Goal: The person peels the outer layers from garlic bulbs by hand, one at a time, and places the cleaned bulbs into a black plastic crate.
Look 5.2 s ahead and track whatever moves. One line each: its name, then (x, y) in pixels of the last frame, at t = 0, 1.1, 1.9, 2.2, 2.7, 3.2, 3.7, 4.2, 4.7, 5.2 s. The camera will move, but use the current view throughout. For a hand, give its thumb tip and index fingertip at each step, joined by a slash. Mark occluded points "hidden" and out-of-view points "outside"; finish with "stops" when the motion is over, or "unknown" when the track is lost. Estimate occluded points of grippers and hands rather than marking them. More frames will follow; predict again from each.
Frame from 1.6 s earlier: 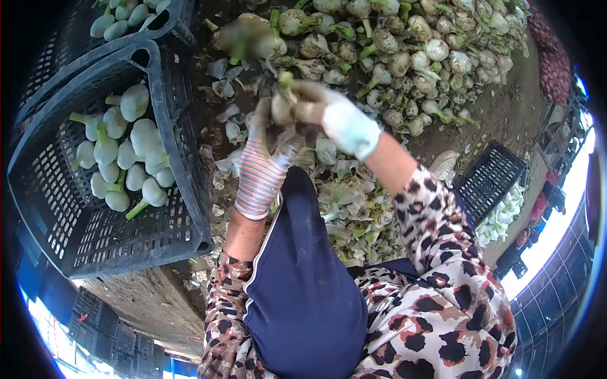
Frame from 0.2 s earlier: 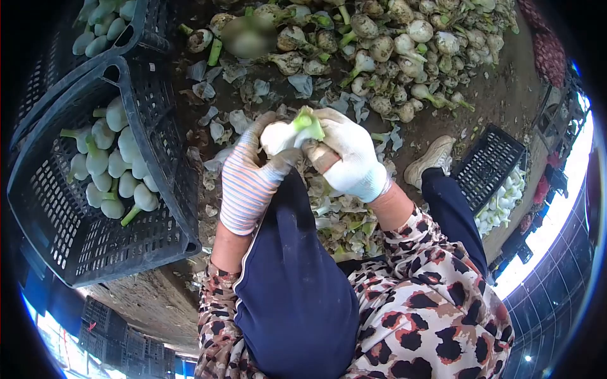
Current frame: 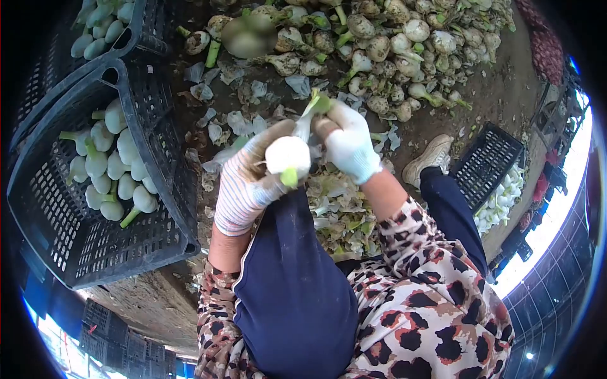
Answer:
garlic bulb with short green stem: (287, 156) (296, 151) (297, 147) (294, 161) hidden hidden hidden hidden hidden hidden
large garlic bulb with thick green stem: (247, 45) (247, 45) (247, 45) (247, 45) (244, 71) (242, 103) (282, 141) (268, 161) (267, 142) (263, 143)
left hand: (298, 171)/(281, 122) (274, 157)/(277, 148) (243, 135)/(264, 131) (272, 137)/(277, 134) (270, 145)/(269, 141) (235, 112)/(234, 98) (287, 159)/(268, 107) (289, 172)/(269, 117) (275, 154)/(258, 113) (262, 152)/(262, 121)
right hand: (317, 129)/(309, 120) (312, 165)/(295, 133) (305, 173)/(287, 137) (312, 178)/(296, 130) (196, 51)/outside (263, 106)/(241, 87) (282, 135)/(279, 111) (295, 145)/(278, 129) (298, 144)/(293, 125) (314, 131)/(307, 106)

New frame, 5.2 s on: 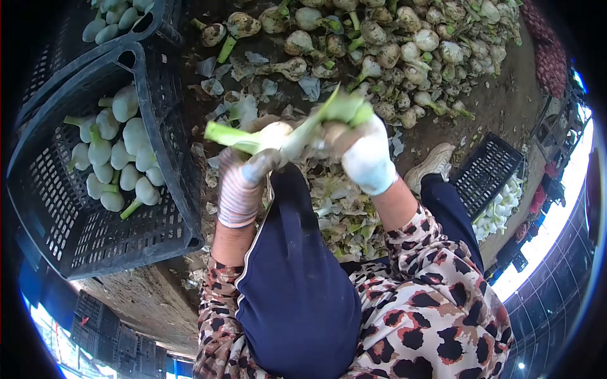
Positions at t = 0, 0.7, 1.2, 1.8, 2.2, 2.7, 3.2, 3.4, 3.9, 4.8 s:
large garlic bulb with thick green stem: (275, 140) (289, 158) (285, 141) (284, 155) (295, 152) (71, 183) (116, 159) stops
garlic bulb with slender green stem: (294, 68) (294, 68) (294, 68) (294, 68) (294, 68) (295, 68) (271, 126) (282, 132) (280, 145) (293, 158)
left hand: (276, 149)/(274, 119) (311, 182)/(294, 134) (294, 154)/(281, 120) (273, 170)/(275, 115) (292, 157)/(285, 126) (251, 218)/(217, 104) (295, 142)/(264, 104) (303, 152)/(273, 111) (298, 166)/(281, 120) (295, 187)/(286, 118)
right hand: (326, 131)/(321, 107) (315, 155)/(303, 136) (318, 132)/(315, 114) (331, 129)/(318, 125) (315, 134)/(312, 120) (291, 82)/(290, 58) (294, 126)/(284, 106) (292, 126)/(283, 110) (306, 134)/(286, 123) (315, 118)/(317, 108)

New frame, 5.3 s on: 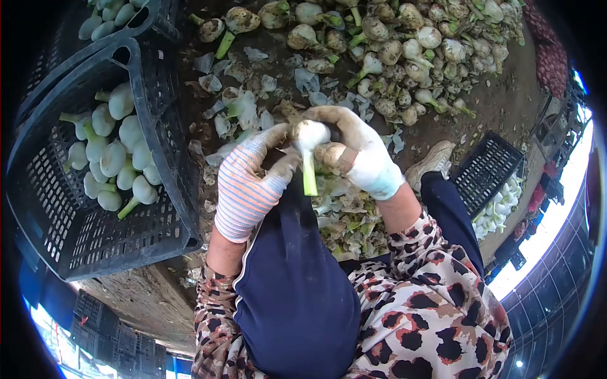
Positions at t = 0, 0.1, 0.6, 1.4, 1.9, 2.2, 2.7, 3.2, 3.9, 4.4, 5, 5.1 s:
garlic bulb with slender green stem: (310, 135) (307, 139) (303, 150) (308, 136) (310, 154) (304, 149) hidden hidden hidden hidden hidden hidden
round garlic bulb with green stem: (303, 37) (303, 37) (303, 37) (303, 37) (303, 37) (303, 37) (303, 37) (288, 118) (297, 129) (292, 133) (296, 114) (297, 120)
left hand: (296, 162)/(283, 129) (295, 161)/(288, 134) (279, 149)/(282, 144) (295, 145)/(289, 123) (257, 127)/(268, 127) (316, 163)/(297, 113) unknown
right hand: (320, 151)/(308, 118) (320, 155)/(311, 116) (318, 170)/(304, 131) (313, 161)/(297, 137) (324, 182)/(295, 157) (314, 178)/(293, 148) (318, 62)/(322, 39) (351, 117)/(336, 81) (322, 130)/(311, 109) (314, 130)/(303, 113) (315, 132)/(314, 107) (314, 138)/(314, 114)

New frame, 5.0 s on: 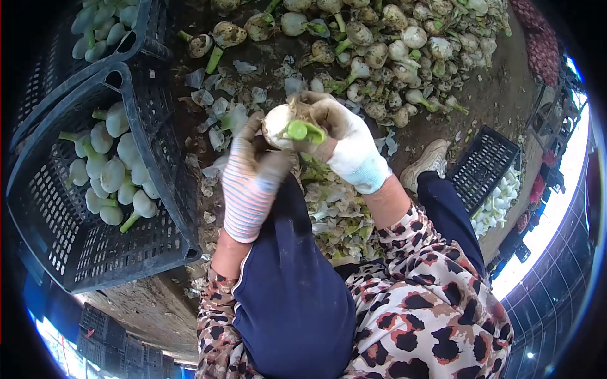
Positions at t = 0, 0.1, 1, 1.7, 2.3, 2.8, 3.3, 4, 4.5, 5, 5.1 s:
round garlic bulb with green stem: (282, 126) (283, 132) (301, 144) (288, 136) (294, 138) (90, 140) (96, 120) stops
dirty garlic bulb with green stem: (322, 52) (322, 52) (322, 52) (322, 52) (322, 52) (320, 51) (271, 116) (278, 141) (272, 140) (291, 169) (287, 160)
soil-stained garlic bulb with green stem: (359, 33) (359, 33) (359, 33) (359, 33) (359, 33) (359, 33) (325, 55) (306, 50) stops
left hand: (286, 143)/(269, 121) (296, 157)/(272, 121) (285, 167)/(285, 151) (259, 143)/(264, 128) (259, 137)/(272, 121) (255, 135)/(262, 126) (289, 137)/(262, 97) (291, 162)/(267, 116) (258, 145)/(272, 125) (292, 192)/(278, 133) (295, 189)/(275, 134)
right hand: (302, 141)/(299, 118) (302, 148)/(300, 124) (310, 166)/(300, 125) (302, 157)/(300, 120) (324, 144)/(292, 151) (326, 72)/(315, 48) (290, 126)/(282, 99) (294, 134)/(279, 121) (297, 136)/(286, 123) (305, 140)/(305, 120) (309, 158)/(305, 127)

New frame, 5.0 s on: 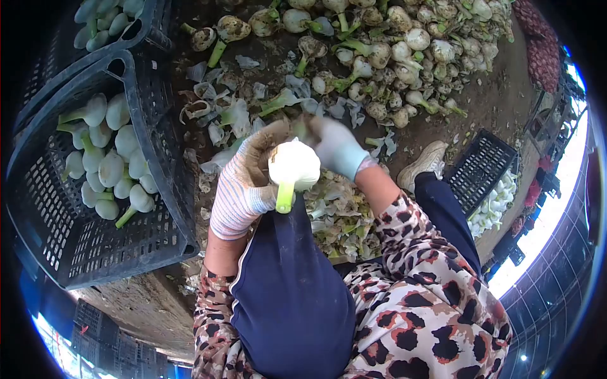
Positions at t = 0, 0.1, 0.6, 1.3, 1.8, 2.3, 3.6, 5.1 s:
dirty garlic bulb with green stem: (294, 165) (290, 156) (298, 136) (287, 137) (302, 143) (83, 271) (127, 189) (127, 189)
small garlic bulb with green stem: (322, 82) (322, 82) (322, 82) (322, 82) (322, 82) (322, 82) (285, 150) (310, 139)
left hand: (296, 188)/(281, 129) (298, 185)/(278, 130) (290, 157)/(284, 134) (254, 136)/(261, 132) (257, 137)/(260, 115) (256, 147)/(255, 132) (308, 176)/(280, 121) (290, 152)/(291, 131)
right hand: (306, 137)/(306, 117) (309, 156)/(305, 125) (307, 158)/(304, 116) (295, 151)/(288, 122) (315, 162)/(295, 166) (280, 165)/(265, 94) (308, 148)/(289, 127) (319, 158)/(310, 104)

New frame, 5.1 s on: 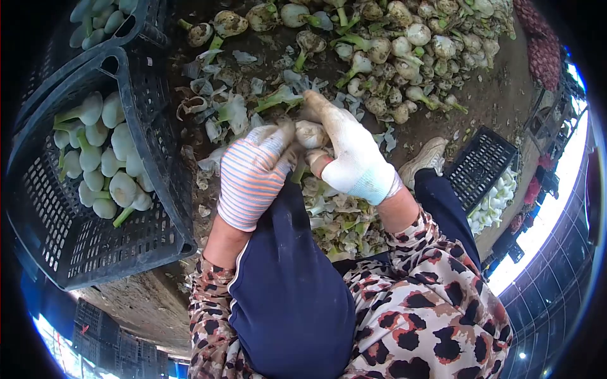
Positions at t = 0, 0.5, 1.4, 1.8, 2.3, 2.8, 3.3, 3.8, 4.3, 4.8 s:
small garlic bulb with green stem: (309, 135) (298, 137) (305, 131) (292, 154) (285, 161) (287, 160) (291, 161) (294, 139) outside hidden
left hand: (288, 149)/(289, 127) (257, 131)/(263, 128) (259, 137)/(252, 102) (277, 147)/(293, 141) (278, 153)/(290, 152) (271, 158)/(288, 142) (284, 163)/(295, 149) (286, 144)/(287, 129) (265, 137)/(260, 133) (276, 141)/(253, 104)
right hand: (318, 154)/(309, 99) (307, 158)/(297, 106) (322, 144)/(295, 139) (305, 172)/(303, 136) (314, 170)/(298, 146) (320, 141)/(314, 136) (319, 153)/(309, 137) (310, 162)/(311, 120) (322, 70)/(286, 13) (310, 54)/(295, 29)

